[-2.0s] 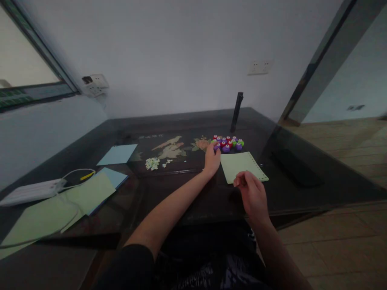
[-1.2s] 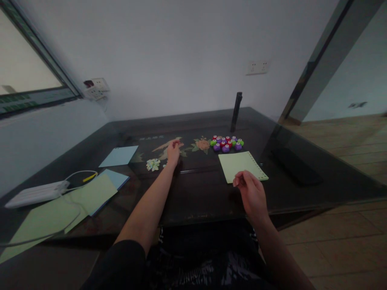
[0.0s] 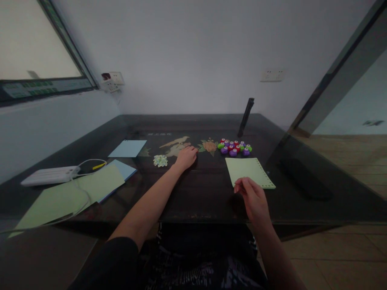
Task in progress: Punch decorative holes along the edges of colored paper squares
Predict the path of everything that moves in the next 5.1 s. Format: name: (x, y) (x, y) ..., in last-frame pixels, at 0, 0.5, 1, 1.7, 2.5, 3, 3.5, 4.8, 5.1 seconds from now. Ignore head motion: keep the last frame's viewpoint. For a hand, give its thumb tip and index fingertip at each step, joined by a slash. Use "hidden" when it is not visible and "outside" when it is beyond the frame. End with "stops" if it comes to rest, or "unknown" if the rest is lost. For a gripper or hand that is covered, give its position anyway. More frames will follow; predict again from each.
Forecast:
light green punched paper square: (248, 171) (249, 172) (249, 174) (249, 174) (242, 165) (209, 155) (212, 158) stops
left hand: (195, 154)/(198, 154) (228, 170)/(234, 167) (235, 179)/(240, 173) (234, 180)/(239, 173) (223, 158)/(222, 147) (195, 152)/(196, 145) (198, 157)/(198, 140) (197, 156)/(198, 147) (197, 156)/(198, 147)
right hand: (243, 178)/(236, 184) (256, 155)/(254, 156) (246, 165)/(247, 159) (249, 161)/(250, 153) (250, 162)/(248, 157) (220, 156)/(219, 147) (225, 156)/(228, 139) (221, 157)/(223, 147) (220, 158)/(223, 145)

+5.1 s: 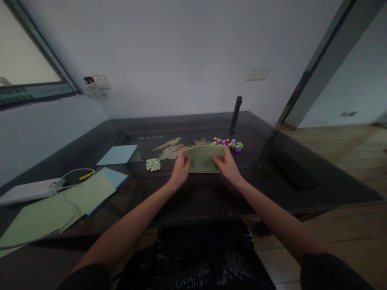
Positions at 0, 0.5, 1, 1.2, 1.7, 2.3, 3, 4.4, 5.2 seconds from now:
light green punched paper square: (204, 159) (204, 170) (207, 181) (206, 182) (200, 182) (194, 179) stops
bunch of colorful mini craft punches: (227, 144) (227, 144) (227, 144) (227, 144) (227, 144) (222, 146) (228, 145) (189, 151) (193, 150)
left hand: (190, 157)/(190, 149) (190, 164)/(188, 146) (190, 170)/(194, 166) (190, 170)/(194, 167) (184, 170)/(188, 167) (182, 166)/(185, 161) (224, 143)/(226, 139) (186, 147)/(187, 146) (193, 151)/(190, 145)
right hand: (213, 157)/(215, 145) (213, 163)/(213, 148) (214, 171)/(211, 158) (217, 168)/(213, 162) (214, 169)/(210, 163) (227, 139)/(227, 137) (226, 143)/(225, 140) (187, 147)/(190, 145) (198, 143)/(194, 141)

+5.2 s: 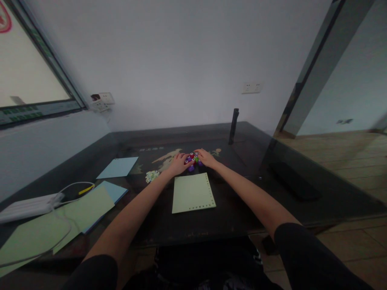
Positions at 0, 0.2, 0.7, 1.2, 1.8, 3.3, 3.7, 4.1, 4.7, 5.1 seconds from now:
left hand: (193, 162)/(190, 156) (191, 162)/(189, 157) (191, 163)/(190, 158) (179, 154)/(182, 151) (182, 163)/(185, 158) (188, 165)/(186, 157) (190, 169)/(189, 159) (189, 168)/(188, 159) (190, 161)/(190, 156) (215, 231)/(207, 229)
right hand: (198, 154)/(193, 152) (192, 156)/(188, 155) (191, 158)/(189, 157) (192, 157)/(190, 154) (189, 172)/(187, 157) (196, 170)/(193, 154) (191, 170)/(190, 155) (193, 172)/(191, 157) (195, 164)/(194, 156) (206, 189)/(211, 194)

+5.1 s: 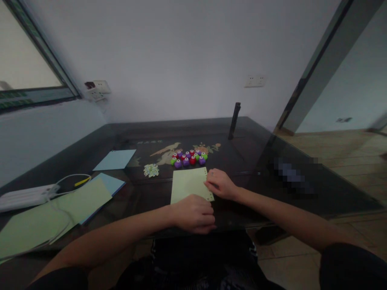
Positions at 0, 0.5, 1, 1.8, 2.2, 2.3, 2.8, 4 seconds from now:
left hand: (213, 224)/(205, 223) (211, 231)/(202, 231) (208, 213)/(200, 215) (207, 209)/(200, 213) (207, 209)/(200, 213) (207, 209)/(200, 213) (208, 211)/(200, 215) (207, 227)/(197, 229)
right hand: (205, 183)/(210, 188) (204, 204)/(213, 206) (206, 201)/(213, 205) (205, 205)/(212, 206) (205, 205)/(212, 206) (205, 205)/(212, 206) (205, 207)/(212, 207) (208, 215)/(215, 214)

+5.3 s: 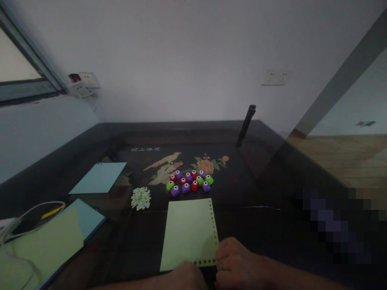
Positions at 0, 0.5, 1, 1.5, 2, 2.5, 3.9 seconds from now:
right hand: (213, 289)/(226, 288) (212, 280)/(227, 280) outside outside outside outside (210, 215)/(212, 216)

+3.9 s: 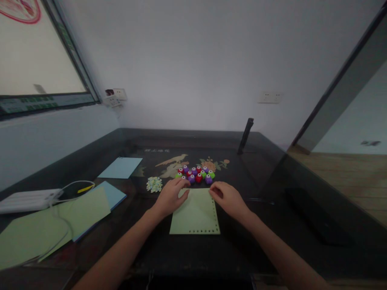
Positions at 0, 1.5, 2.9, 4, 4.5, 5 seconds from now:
light green punched paper square: (195, 210) (195, 209) (200, 181) (182, 158) (184, 161) (187, 163)
purple mini craft punch: (209, 180) (209, 180) (209, 180) (209, 180) (209, 178) (217, 183)
left hand: (187, 191)/(190, 187) (182, 199)/(184, 190) (191, 201)/(189, 206) (193, 173)/(192, 174) (195, 176)/(195, 177) (197, 178)/(198, 178)
right hand: (211, 193)/(212, 195) (209, 198)/(212, 194) (215, 189)/(215, 188) (215, 182)/(215, 184) (203, 180)/(210, 177) (213, 181)/(217, 186)

